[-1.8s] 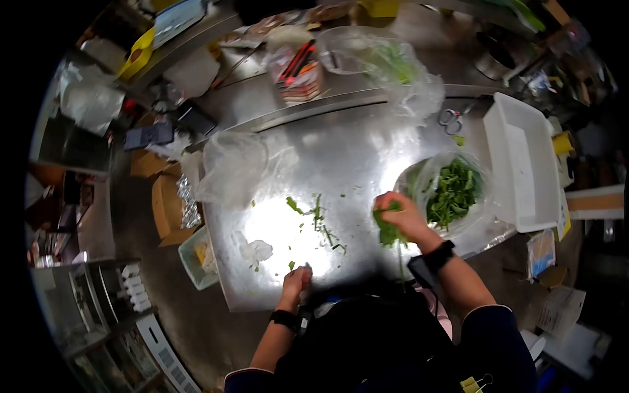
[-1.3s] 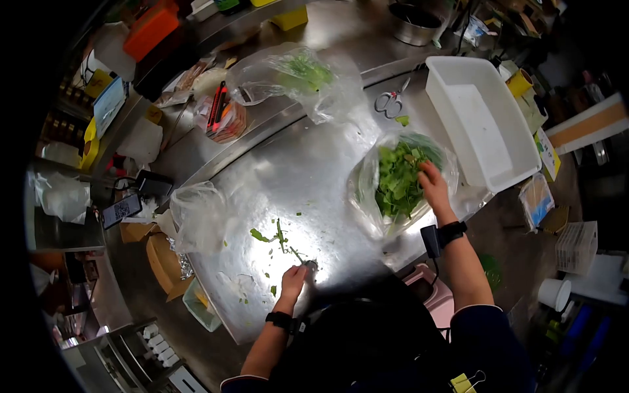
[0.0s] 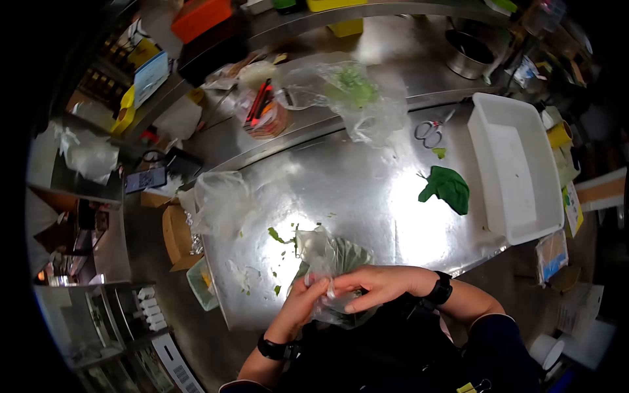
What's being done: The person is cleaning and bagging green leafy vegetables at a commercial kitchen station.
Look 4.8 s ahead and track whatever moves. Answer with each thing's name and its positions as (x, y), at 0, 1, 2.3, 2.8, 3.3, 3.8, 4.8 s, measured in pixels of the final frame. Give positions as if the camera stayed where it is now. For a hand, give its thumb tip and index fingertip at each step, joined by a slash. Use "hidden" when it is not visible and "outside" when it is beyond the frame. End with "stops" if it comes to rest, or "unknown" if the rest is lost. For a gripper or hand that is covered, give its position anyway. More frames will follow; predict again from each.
clear plastic bag of leafy greens: (332, 275) (294, 257) (318, 282) (328, 292) (255, 329) (239, 352) (236, 346)
green cleaning cloth: (445, 189) (438, 157) (490, 246) (392, 253) (430, 224) (316, 271) (369, 241)
left hand: (324, 274)/(331, 271) (241, 263)/(250, 253) (269, 293)/(277, 287) (273, 307)/(278, 293) (208, 354)/(217, 342) (199, 370)/(206, 361) (201, 369)/(202, 359)
right hand: (346, 307)/(332, 291) (431, 177)/(432, 162) (483, 249)/(492, 240) (376, 251)/(370, 234) (427, 232)/(433, 216) (346, 260)/(340, 243) (376, 246)/(387, 228)

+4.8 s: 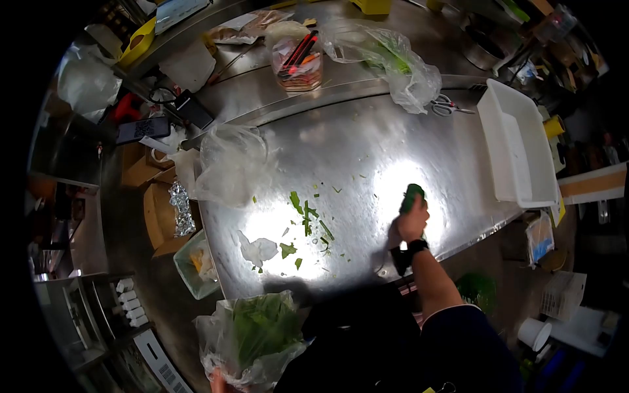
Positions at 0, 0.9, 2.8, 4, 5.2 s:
clear plastic bag of leafy greens: (258, 336) (304, 288) hidden (294, 311) (367, 157)
green cleaning cloth: (412, 199) (336, 185) hidden (294, 172) (326, 224)
left hand: (220, 373)/(217, 359) (257, 332)/(257, 321) unknown
right hand: (405, 211)/(416, 193) (339, 183)/(327, 175) unknown

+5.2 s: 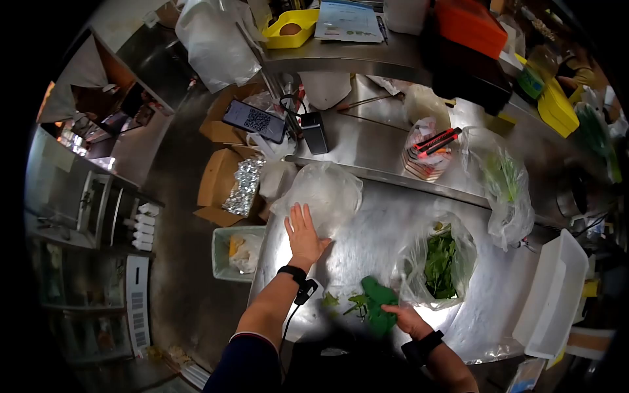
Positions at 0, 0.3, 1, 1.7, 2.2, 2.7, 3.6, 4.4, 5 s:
green cleaning cloth: (378, 303) (372, 238) (292, 265) (334, 231) (314, 273) (331, 234) (264, 298) (342, 254) (371, 254)
empty translucent plastic bag: (322, 196) (317, 217) (248, 227) (306, 193) (306, 193) (322, 198) (344, 200) stops
crumpled white tissue: (309, 287) (309, 287) (309, 287) (309, 287) (288, 300) (239, 341) (256, 377) (290, 273) (290, 273)
left hand: (324, 235)/(303, 206) (294, 226)/(294, 214) (242, 248)/(239, 240) (311, 306)/(307, 294) (281, 312)/(280, 306) (243, 351)/(241, 347) (259, 384)/(256, 382) (281, 297)/(276, 289) (310, 307)/(308, 326)
right hand: (383, 304)/(379, 293) (374, 237)/(380, 223) (294, 271)/(278, 273) (339, 241)/(325, 228) (327, 279)/(309, 271) (332, 227)/(332, 212) (271, 300)/(258, 302) (345, 266)/(330, 256) (382, 268)/(371, 255)

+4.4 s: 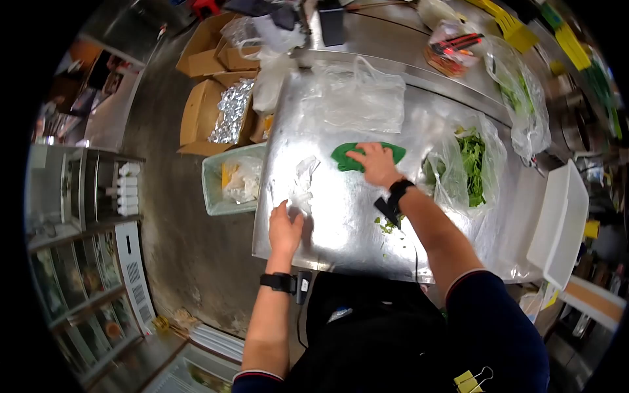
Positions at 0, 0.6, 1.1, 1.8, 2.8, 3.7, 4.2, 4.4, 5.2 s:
green cleaning cloth: (364, 155) (399, 152) (396, 211) (403, 226) (447, 248) (446, 248) (442, 243) (440, 244) (390, 237)
bunch of green stem and leaf scraps: (389, 223) (389, 223) (389, 238) (388, 247) (404, 232) (450, 201) hidden hidden hidden
small leafy sprig bits: hidden hidden hidden hidden hidden (412, 203) (412, 203) (412, 203) (362, 212)
left hand: (298, 212)/(291, 204) (330, 223)/(330, 247) (330, 222)/(331, 246) (332, 227)/(333, 247) (407, 214)/(406, 212) (450, 167)/(449, 170) (402, 193)/(411, 198) (184, 251)/(205, 240) (347, 279)/(357, 280)
right hand: (369, 169)/(351, 158) (412, 168)/(399, 154) (406, 224)/(395, 215) (413, 239)/(409, 222) (441, 259)/(452, 246) (442, 258)/(452, 245) (442, 259)/(452, 244) (442, 259)/(450, 243) (389, 252)/(382, 233)

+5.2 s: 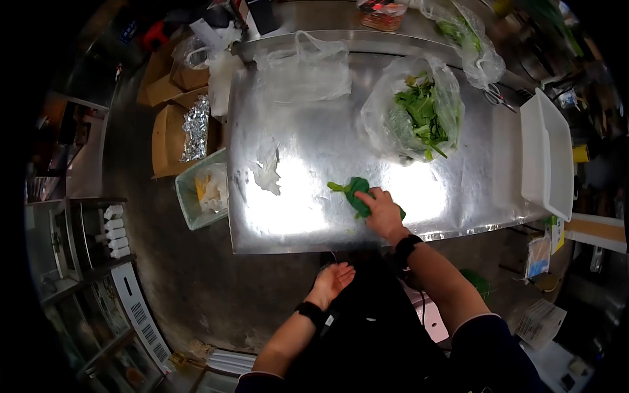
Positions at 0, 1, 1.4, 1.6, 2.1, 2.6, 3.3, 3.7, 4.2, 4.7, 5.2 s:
green cleaning cloth: (367, 197) (344, 219) (391, 187) (366, 222) (363, 172) (325, 253) (417, 192) (330, 261) (474, 163) (390, 216) (389, 176)
small leafy sprig bits: (336, 187) (363, 243) (366, 240) (359, 247) (341, 265) (335, 265) (329, 265) (298, 276) (330, 270) (341, 268) (314, 267)
left hand: (336, 256)/(347, 256) (346, 239)/(362, 241) (353, 245)/(367, 243) (353, 243)/(365, 242) (338, 248)/(348, 249) (318, 249)/(328, 249) (325, 253)/(335, 252) (297, 260)/(303, 261) (334, 256)/(337, 258) (340, 251)/(349, 253) (310, 252)/(319, 251)
right hand: (371, 215)/(356, 196) (348, 225)/(338, 232) (395, 197)/(387, 179) (374, 232)/(362, 217) (366, 180)/(360, 162) (328, 250)/(314, 250) (422, 206)/(421, 191) (348, 254)/(338, 240) (484, 160)/(489, 152) (408, 217)/(400, 206) (388, 191)/(387, 172)

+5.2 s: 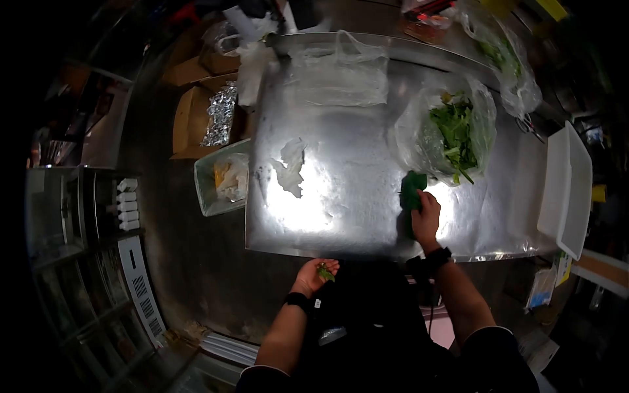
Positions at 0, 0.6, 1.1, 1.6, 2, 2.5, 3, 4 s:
clear plastic bag of leafy greens: (447, 131) (447, 131) (447, 131) (447, 131) (447, 131) (447, 131) (451, 134) (448, 187)
green cleaning cloth: (412, 192) (369, 164) (268, 257) (392, 205) (406, 207) stops
small leafy sprig bits: (325, 273) (293, 275) (286, 304) (278, 289) (440, 100) hidden hidden hidden
left hand: (323, 257)/(332, 258) (280, 260)/(288, 258) (274, 290)/(279, 289) (271, 264)/(279, 272) (430, 38)/(444, 46) (446, 129)/(437, 128) (441, 143)/(438, 148) (416, 213)/(403, 193)
right hand: (410, 209)/(411, 190) (364, 178)/(364, 161) (280, 262)/(266, 258) (414, 244)/(423, 216) (464, 263)/(467, 251) (491, 239)/(491, 231) (489, 121)/(502, 108) (508, 230)/(524, 218)

